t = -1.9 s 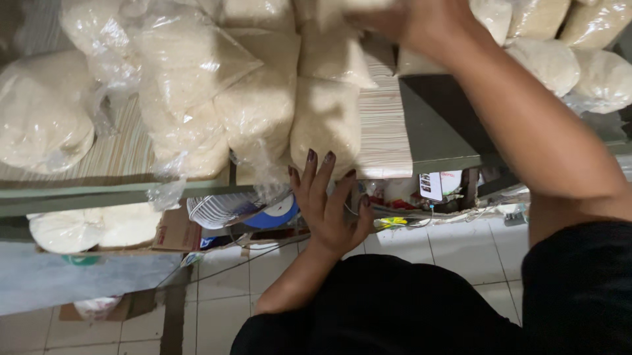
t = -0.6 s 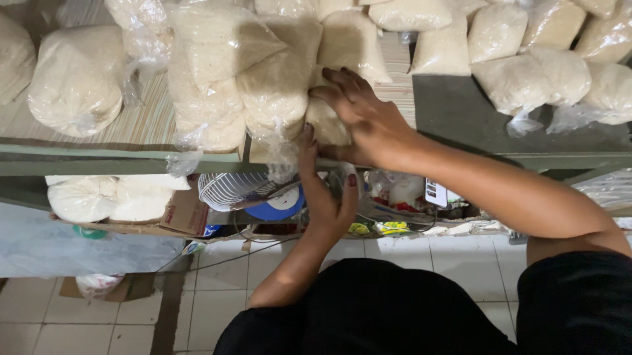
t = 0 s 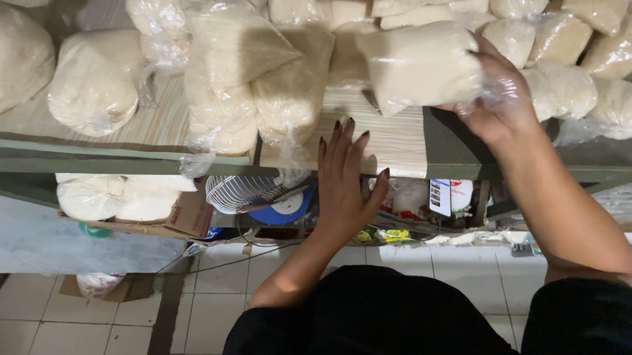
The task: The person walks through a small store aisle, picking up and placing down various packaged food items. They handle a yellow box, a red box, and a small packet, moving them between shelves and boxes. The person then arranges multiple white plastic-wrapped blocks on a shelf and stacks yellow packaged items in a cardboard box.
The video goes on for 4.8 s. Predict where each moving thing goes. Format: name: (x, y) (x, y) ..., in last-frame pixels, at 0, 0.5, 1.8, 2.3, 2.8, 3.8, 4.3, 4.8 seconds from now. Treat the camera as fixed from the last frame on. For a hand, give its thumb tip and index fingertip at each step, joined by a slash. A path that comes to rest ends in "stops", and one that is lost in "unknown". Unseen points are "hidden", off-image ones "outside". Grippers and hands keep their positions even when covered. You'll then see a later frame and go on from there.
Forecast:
white plastic-wrapped block: (420, 67) (355, 49) (359, 39) (378, 62) hidden hidden hidden hidden
large round white bag: (20, 57) (20, 57) hidden hidden hidden hidden outside (13, 40)
left hand: (383, 175)/(364, 136) (364, 124)/(333, 86) (365, 134)/(351, 103) (408, 240)/(385, 208) (383, 306)/(363, 276) (22, 177)/outside outside (11, 58)/outside
right hand: (471, 62)/(455, 29) (364, 87)/(344, 52) (355, 105)/(340, 56) (375, 182)/(380, 143) (378, 193)/(385, 149) (221, 286)/(204, 260) (181, 234)/(169, 217) (73, 138)/(55, 77)

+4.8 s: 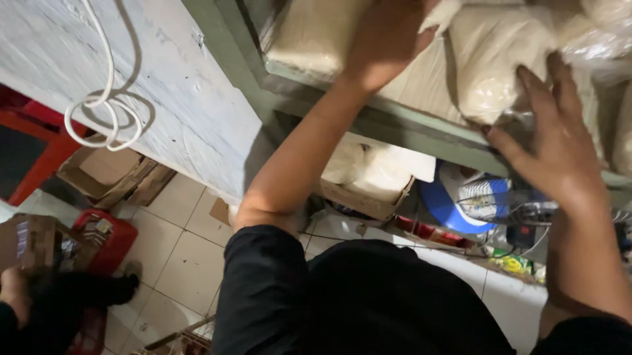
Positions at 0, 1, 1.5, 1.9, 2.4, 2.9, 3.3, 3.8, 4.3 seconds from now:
large round white bag: (420, 8) (366, 22) (377, 35) (363, 42) stops
plump white bag: (499, 61) (436, 18) (440, 33) stops
white bag with pointed corner: outside outside outside outside outside outside outside (538, 9) (527, 19)
left hand: (433, 30)/outside (376, 59)/(385, 25) (409, 73)/(382, 14) outside outside outside outside (506, 56)/(509, 38) (557, 73)/(541, 5)
right hand: (491, 132)/(528, 65) (391, 80)/(416, 27) (498, 184)/(501, 136) outside outside outside outside (556, 22)/outside outside

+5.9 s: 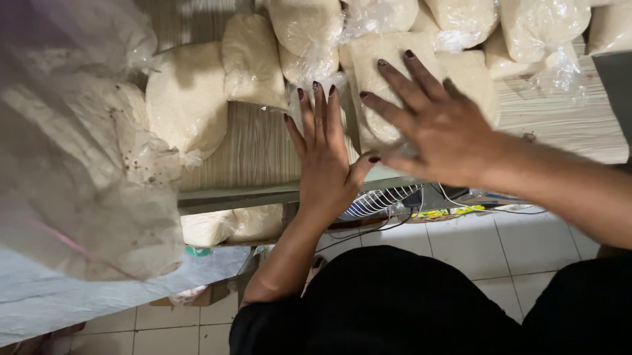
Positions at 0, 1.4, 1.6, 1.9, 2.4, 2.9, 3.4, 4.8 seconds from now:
white plastic-wrapped block: (380, 143) (380, 143) (380, 143) (366, 128) (353, 103) (340, 78) (230, 31) (259, 57)
white plastic-wrapped block: (472, 84) (472, 84) (472, 84) (472, 84) (472, 84) (472, 84) hidden outside
left hand: (380, 151)/(329, 93) (386, 155)/(350, 101) (384, 156)/(349, 100) (403, 191)/(365, 125) (421, 178)/(416, 123) (332, 200)/(291, 102) (225, 77)/(230, 50) (252, 128)/(255, 72)

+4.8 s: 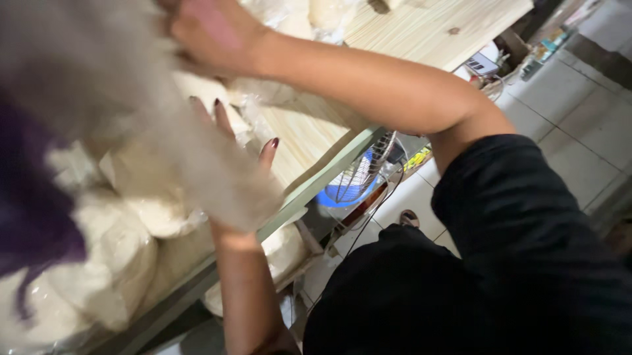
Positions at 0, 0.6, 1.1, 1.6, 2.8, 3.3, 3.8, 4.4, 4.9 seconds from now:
white plastic-wrapped block: (178, 35) (226, 1) hidden hidden hidden hidden hidden hidden hidden
left hand: (233, 153)/(204, 109) (261, 135)/(216, 97) (546, 118)/(555, 92) (592, 51)/(611, 15) outside outside outside outside outside
right hand: (172, 72)/(147, 25) (435, 140)/(424, 120) (595, 122)/(591, 110) outside outside outside outside outside outside

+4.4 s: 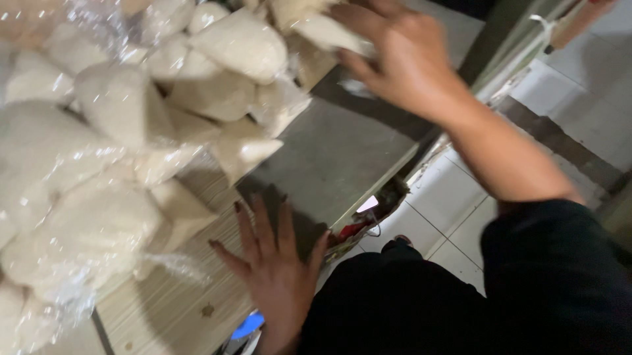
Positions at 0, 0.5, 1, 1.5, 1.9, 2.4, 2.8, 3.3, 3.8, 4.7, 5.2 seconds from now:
small knotted white bag: (336, 35) outside outside hidden hidden hidden hidden hidden hidden hidden hidden
cardboard box of yellow packets: hidden hidden hidden hidden hidden (561, 7) (561, 7) outside outside outside outside
left hand: (325, 233)/(283, 203) (320, 231)/(276, 204) (341, 239)/(300, 205) (616, 147)/(625, 120) outside outside outside (613, 11)/(605, 16) outside (622, 7)/(589, 3) outside
right hand: (348, 56)/(342, 19) (259, 21)/outside (406, 177)/(398, 153) outside/(631, 196) outside outside outside outside outside outside outside

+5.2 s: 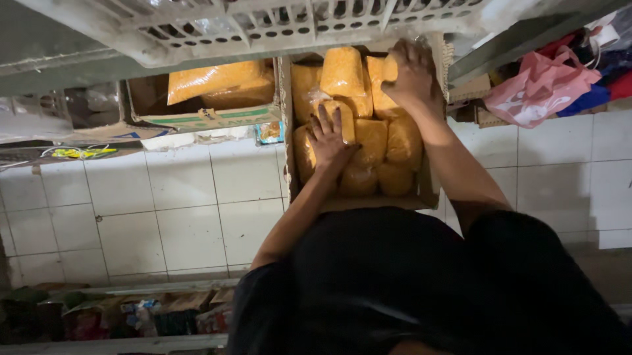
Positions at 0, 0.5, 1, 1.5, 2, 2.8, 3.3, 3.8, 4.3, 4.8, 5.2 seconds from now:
yellow crumb packet: (343, 71) (337, 69) (366, 77) (362, 77) (362, 69) (365, 74) (365, 74) (365, 74) (365, 74) hidden hidden
yellow crumb packet: (336, 118) (336, 118) (336, 118) (336, 118) (337, 113) (325, 82) hidden hidden hidden hidden hidden
yellow crumb packet: (370, 141) (370, 141) (370, 141) (370, 141) (370, 141) (361, 127) (304, 68) (311, 72) stops
yellow crumb packet: (306, 150) (306, 150) (306, 150) (306, 150) (306, 150) (319, 144) (313, 144) (314, 144) (345, 120) (351, 66) (359, 68)
left hand: (362, 145)/(335, 107) (353, 155)/(342, 114) (340, 142)/(342, 114) (335, 138)/(342, 111) (329, 138)/(336, 107) (336, 159)/(321, 133) (344, 180)/(323, 155) (338, 177)/(309, 158) (336, 182)/(320, 159) (344, 182)/(334, 174) (355, 184)/(344, 166)
right hand: (383, 87)/(390, 55) (324, 84)/(348, 48) (353, 85)/(371, 50) (353, 84)/(371, 48) (360, 88)/(367, 52) (354, 151)/(343, 129) (304, 95)/(293, 59) (314, 152)/(321, 127) (343, 119)/(348, 94) (337, 96)/(339, 58) (388, 157)/(386, 126)

